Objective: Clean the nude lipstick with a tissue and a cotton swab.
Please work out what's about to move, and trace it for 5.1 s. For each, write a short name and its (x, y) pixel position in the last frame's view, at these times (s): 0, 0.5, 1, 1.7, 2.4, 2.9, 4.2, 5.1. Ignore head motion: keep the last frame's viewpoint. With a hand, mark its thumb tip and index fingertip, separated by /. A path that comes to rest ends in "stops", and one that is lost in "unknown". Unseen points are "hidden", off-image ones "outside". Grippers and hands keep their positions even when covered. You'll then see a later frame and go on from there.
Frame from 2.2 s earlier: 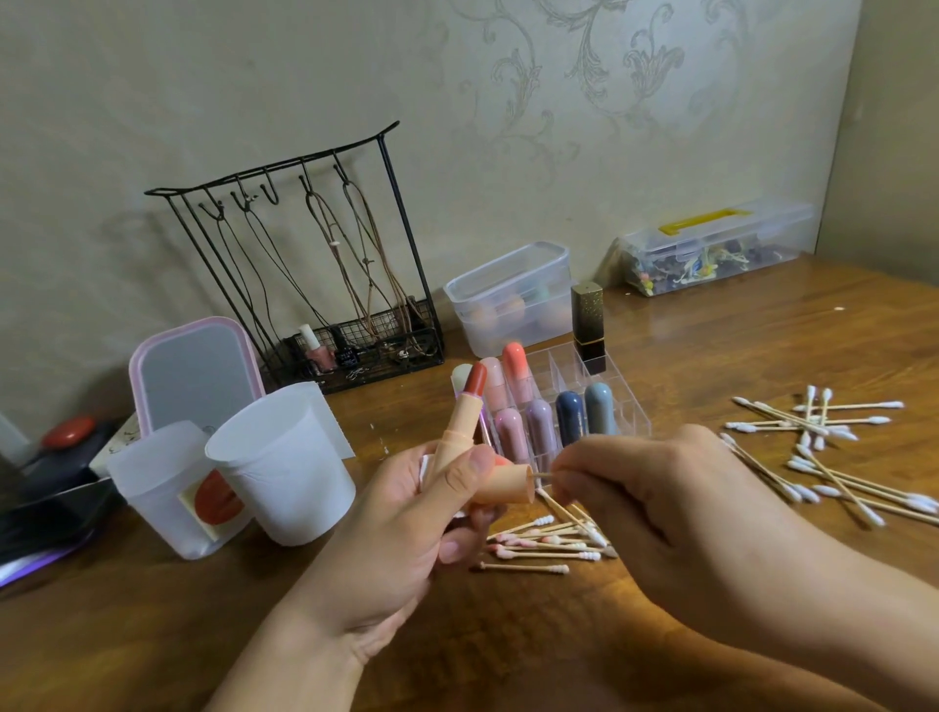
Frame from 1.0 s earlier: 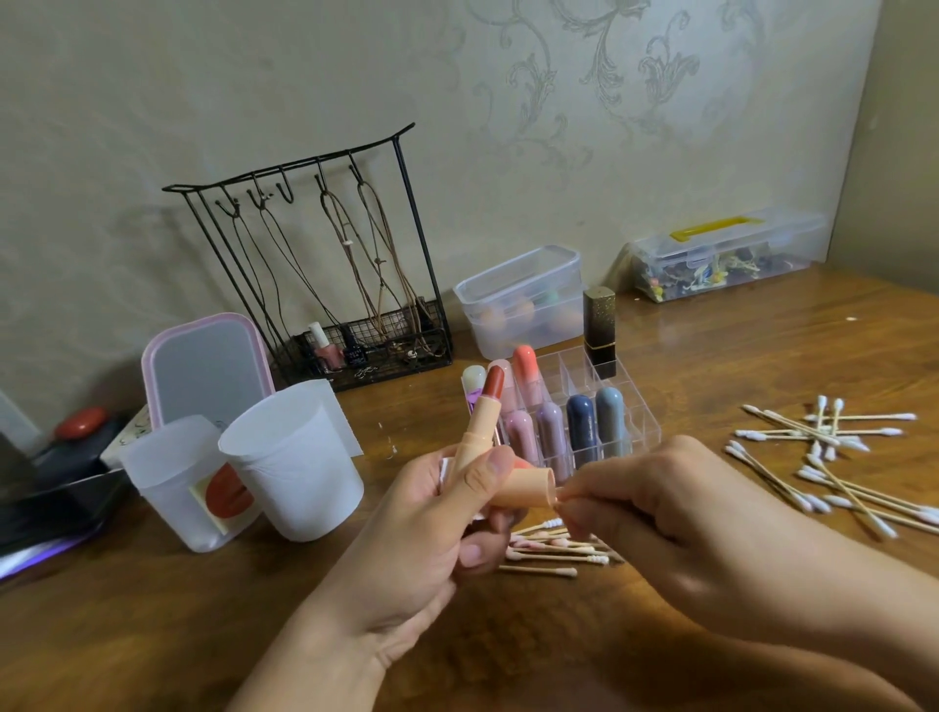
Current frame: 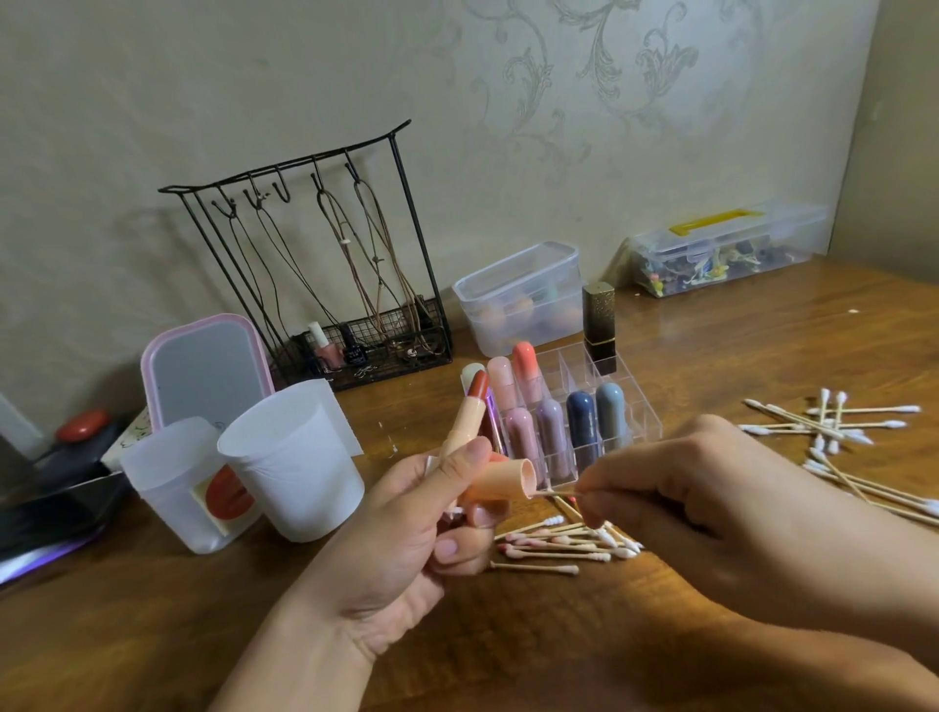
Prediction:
nude lipstick tube: (464, 429) (433, 403) (455, 413) (462, 424) (456, 415) (476, 422) (433, 401) (481, 422)
nude lipstick cap: (505, 480) (467, 442) (503, 463) (509, 483) (508, 470) (528, 485) (470, 436) (535, 483)
wooden cotton swab: (556, 492) (591, 379) (556, 453) (548, 502) (560, 458) hidden (550, 443) hidden
crumpled white tissue: hidden hidden (427, 459) (432, 466) (428, 460) hidden hidden (453, 465)
left hand: (488, 448)/(499, 474) (459, 428)/(496, 441) (483, 461)/(510, 447) (492, 451)/(520, 466) (478, 440)/(507, 455) (509, 454)/(531, 464) (452, 402)/(479, 441) (514, 452)/(535, 455)
right hand: (573, 500)/(590, 535) (644, 408)/(616, 401) (591, 454)/(581, 446) (568, 516)/(562, 532) (573, 476)/(589, 510) (544, 516)/(582, 549) (605, 458)/(599, 507) (557, 501)/(578, 534)

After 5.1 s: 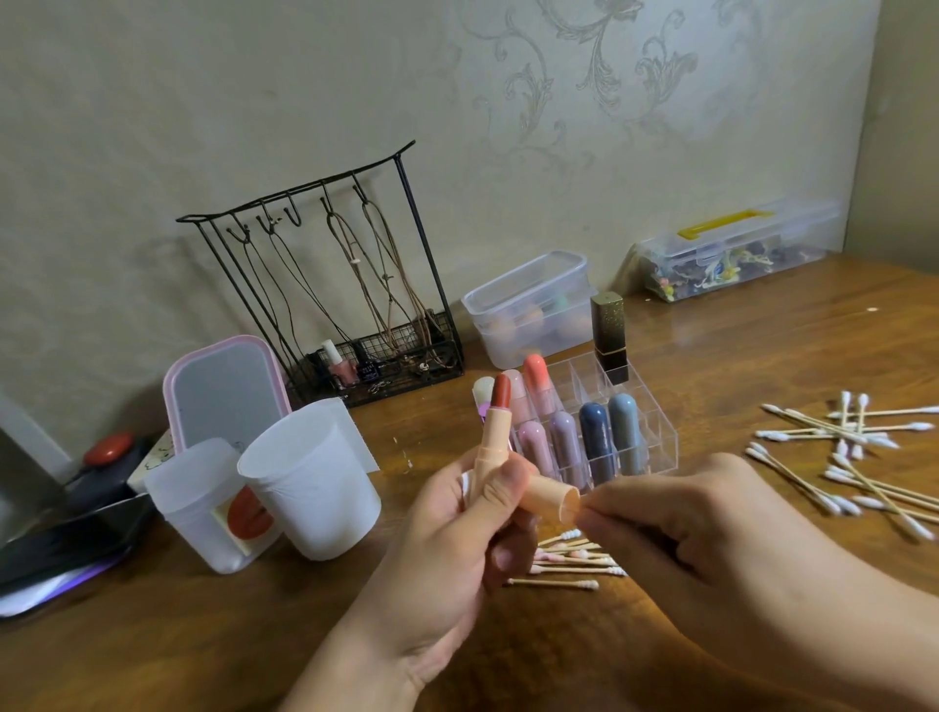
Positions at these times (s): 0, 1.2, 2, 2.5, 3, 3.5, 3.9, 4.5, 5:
nude lipstick tube: (493, 439) (492, 439) (445, 423) (478, 437) (474, 435) (487, 443) (489, 443) (468, 443) (492, 446)
nude lipstick cap: (549, 499) (550, 498) (474, 459) (510, 481) (507, 479) (523, 477) (545, 481) (525, 473) (553, 486)
wooden cotton swab: hidden hidden (600, 518) (618, 535) stops
wooden cotton swab: hidden hidden hidden hidden hidden (573, 441) (576, 440) (581, 438) (583, 472)
crumpled white tissue: (467, 483) (465, 486) hidden hidden hidden hidden (465, 486) (445, 483) (468, 490)
left hand: (527, 469)/(548, 470) (533, 476)/(552, 471) (465, 424)/(489, 464) (493, 450)/(507, 490) (493, 447)/(517, 484) (505, 451)/(544, 470) (517, 462)/(550, 480) (506, 454)/(525, 454) (530, 459)/(539, 455)
right hand: (572, 517)/(595, 550) (582, 504)/(597, 541) (572, 511)/(593, 500) (776, 424)/(773, 420) (721, 353)/(710, 360) (616, 442)/(577, 439) (587, 501)/(574, 444) (601, 489)/(577, 461) (587, 496)/(579, 494)

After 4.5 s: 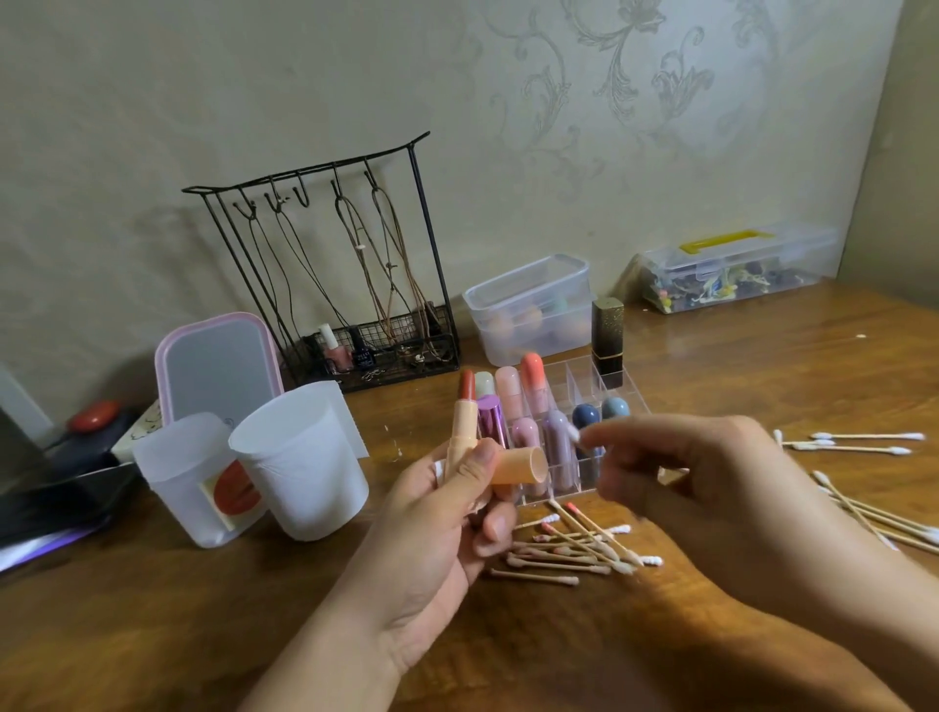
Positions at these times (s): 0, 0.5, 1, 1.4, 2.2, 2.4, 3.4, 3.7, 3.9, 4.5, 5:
nude lipstick tube: (464, 433) (487, 438) (494, 439) (485, 438) (463, 433) (459, 432) (449, 423) (487, 433) (488, 434) (499, 444) (450, 415)
nude lipstick cap: (518, 467) (545, 482) (551, 489) (541, 484) (518, 475) (511, 482) (487, 452) (546, 480) (547, 484) (555, 488) (486, 432)
wooden cotton swab: (575, 436) (573, 470) (570, 483) (567, 494) (564, 465) (549, 503) (559, 434) (571, 480) (573, 483) (590, 497) (605, 509)
crumpled white tissue: (439, 471) (461, 480) (465, 480) (457, 476) (440, 468) (434, 468) (454, 475) (461, 477) (460, 475) (478, 485) (494, 493)
left hand: (501, 447)/(519, 449) (525, 453)/(532, 451) (534, 457)/(531, 443) (522, 452)/(517, 441) (495, 443)/(500, 436) (492, 448)/(495, 443) (475, 422)/(494, 454) (526, 463)/(548, 458) (533, 466)/(548, 456) (533, 452)/(527, 440) (486, 428)/(516, 447)
right hand: (591, 488)/(570, 458) (577, 493)/(570, 490) (577, 484)/(576, 520) (562, 507)/(572, 542) (591, 480)/(594, 518) (574, 517)/(591, 547) (614, 455)/(601, 465) (590, 487)/(579, 499) (589, 490)/(578, 503) (592, 500)/(599, 539) (621, 445)/(627, 426)

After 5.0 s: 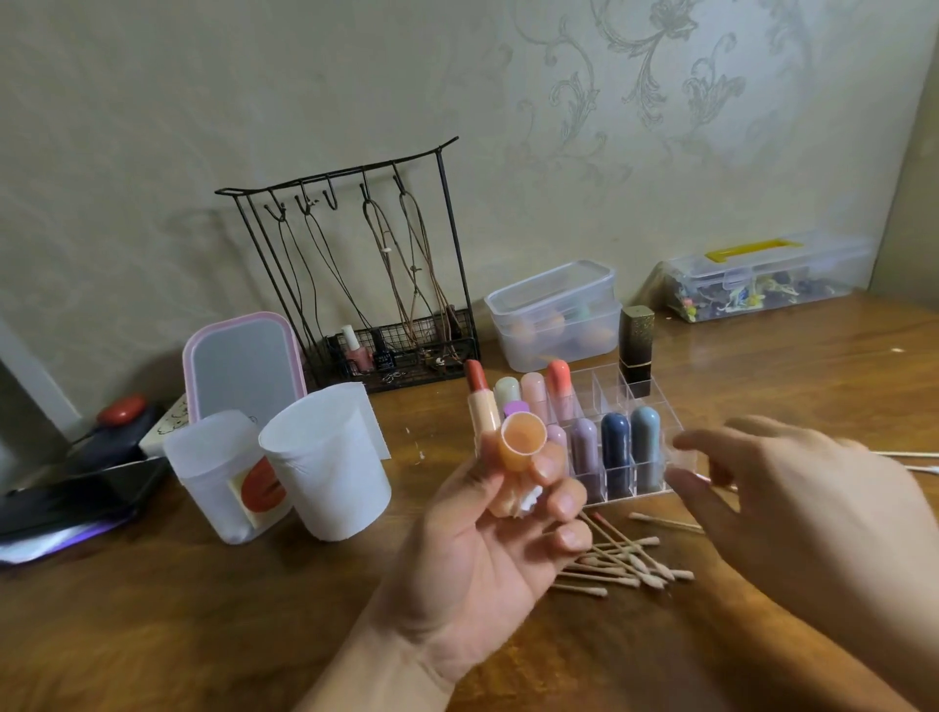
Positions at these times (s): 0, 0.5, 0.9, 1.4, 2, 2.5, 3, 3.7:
nude lipstick tube: (484, 421) (510, 433) (458, 440) (479, 437) (505, 439) (504, 443) (527, 452) (516, 451)
nude lipstick cap: (521, 439) (563, 452) (498, 426) (540, 446) (577, 472) (575, 472) (598, 493) (583, 488)
crumpled white tissue: (528, 501) (575, 486) (584, 485) (618, 448) (634, 466) (608, 481) (626, 497) hidden
left hand: (520, 434)/(553, 456) (543, 439)/(601, 435) (487, 424)/(534, 432) (515, 443)/(564, 440) (550, 460)/(566, 441) (556, 463)/(565, 446) (577, 475)/(584, 458) (556, 457)/(562, 446)
right hand: (654, 456)/(659, 436) (555, 517)/(551, 515) (586, 483)/(612, 517) (661, 463)/(611, 440) (616, 480)/(626, 453) (605, 487)/(591, 477) (609, 497)/(609, 479) (611, 526)/(608, 529)

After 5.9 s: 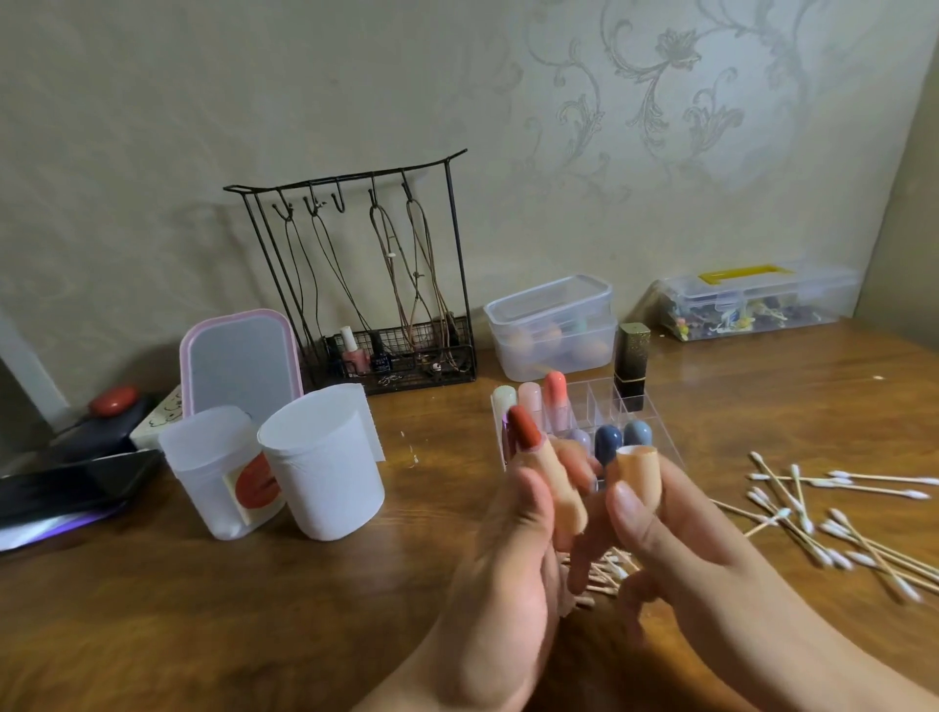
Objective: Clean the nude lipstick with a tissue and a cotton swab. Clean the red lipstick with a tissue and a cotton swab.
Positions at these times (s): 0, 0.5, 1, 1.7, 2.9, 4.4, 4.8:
nude lipstick tube: hidden hidden (570, 493) (543, 501) hidden hidden (652, 485)
nude lipstick cap: (638, 477) (636, 477) (693, 561) (624, 489) hidden hidden hidden
red lipstick cap: hidden hidden hidden hidden hidden (640, 457) (665, 436)
right hand: (622, 519)/(569, 500) (609, 495)/(580, 525) (570, 530)/(629, 545) (593, 515)/(582, 473) (656, 460)/(650, 403) (647, 462)/(629, 442) (668, 431)/(661, 420)

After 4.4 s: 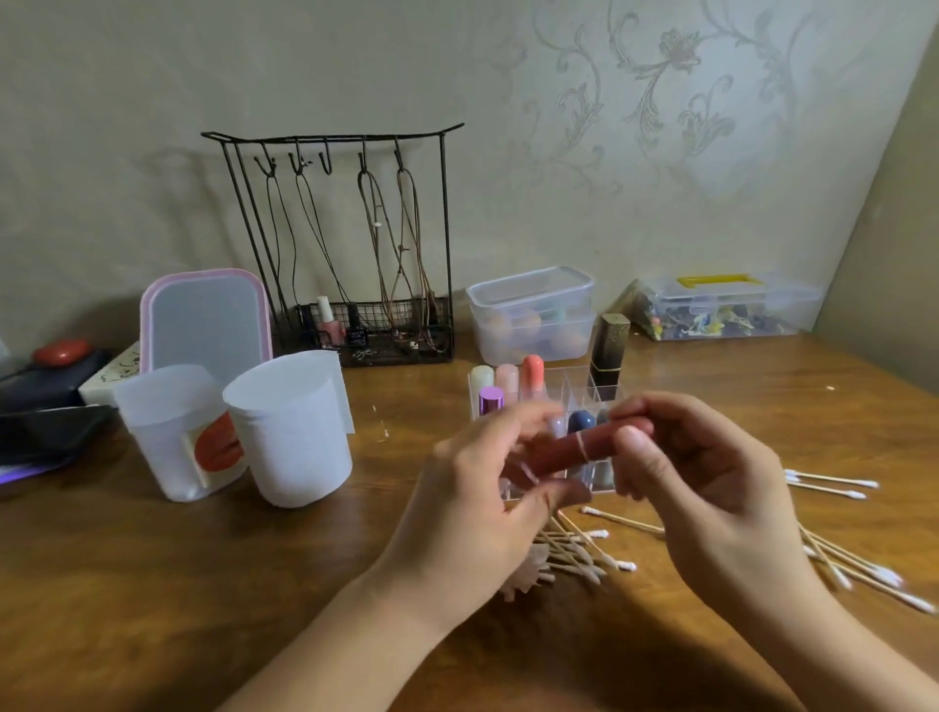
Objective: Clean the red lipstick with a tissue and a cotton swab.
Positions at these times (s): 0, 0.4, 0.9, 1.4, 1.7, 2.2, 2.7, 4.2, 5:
crumpled white tissue: (525, 570) (525, 570) (525, 570) (477, 522) (454, 500) (424, 471) (516, 471) (534, 436) (534, 444)
red lipstick tube: (549, 457) (540, 454) (508, 412) (578, 434) (631, 409) (599, 425) (596, 426) (562, 462) (552, 462)
red lipstick cap: (616, 436) (641, 417) (585, 504) (588, 506) (590, 508) (590, 508) (590, 508) hidden hidden
left hand: (585, 484)/(575, 403) (546, 460)/(552, 458) (504, 425)/(536, 457) (573, 460)/(616, 489) (522, 484)/(533, 473) (452, 472)/(430, 417) (548, 465)/(538, 457) (553, 453)/(567, 439) (551, 443)/(560, 450)
right hand: (623, 440)/(606, 421) (644, 413)/(638, 402) (570, 507)/(591, 504) (552, 469)/(536, 481) (621, 432)/(587, 430) (599, 456)/(572, 442) (615, 461)/(553, 455) (555, 505)/(561, 468) (573, 482)/(559, 541)

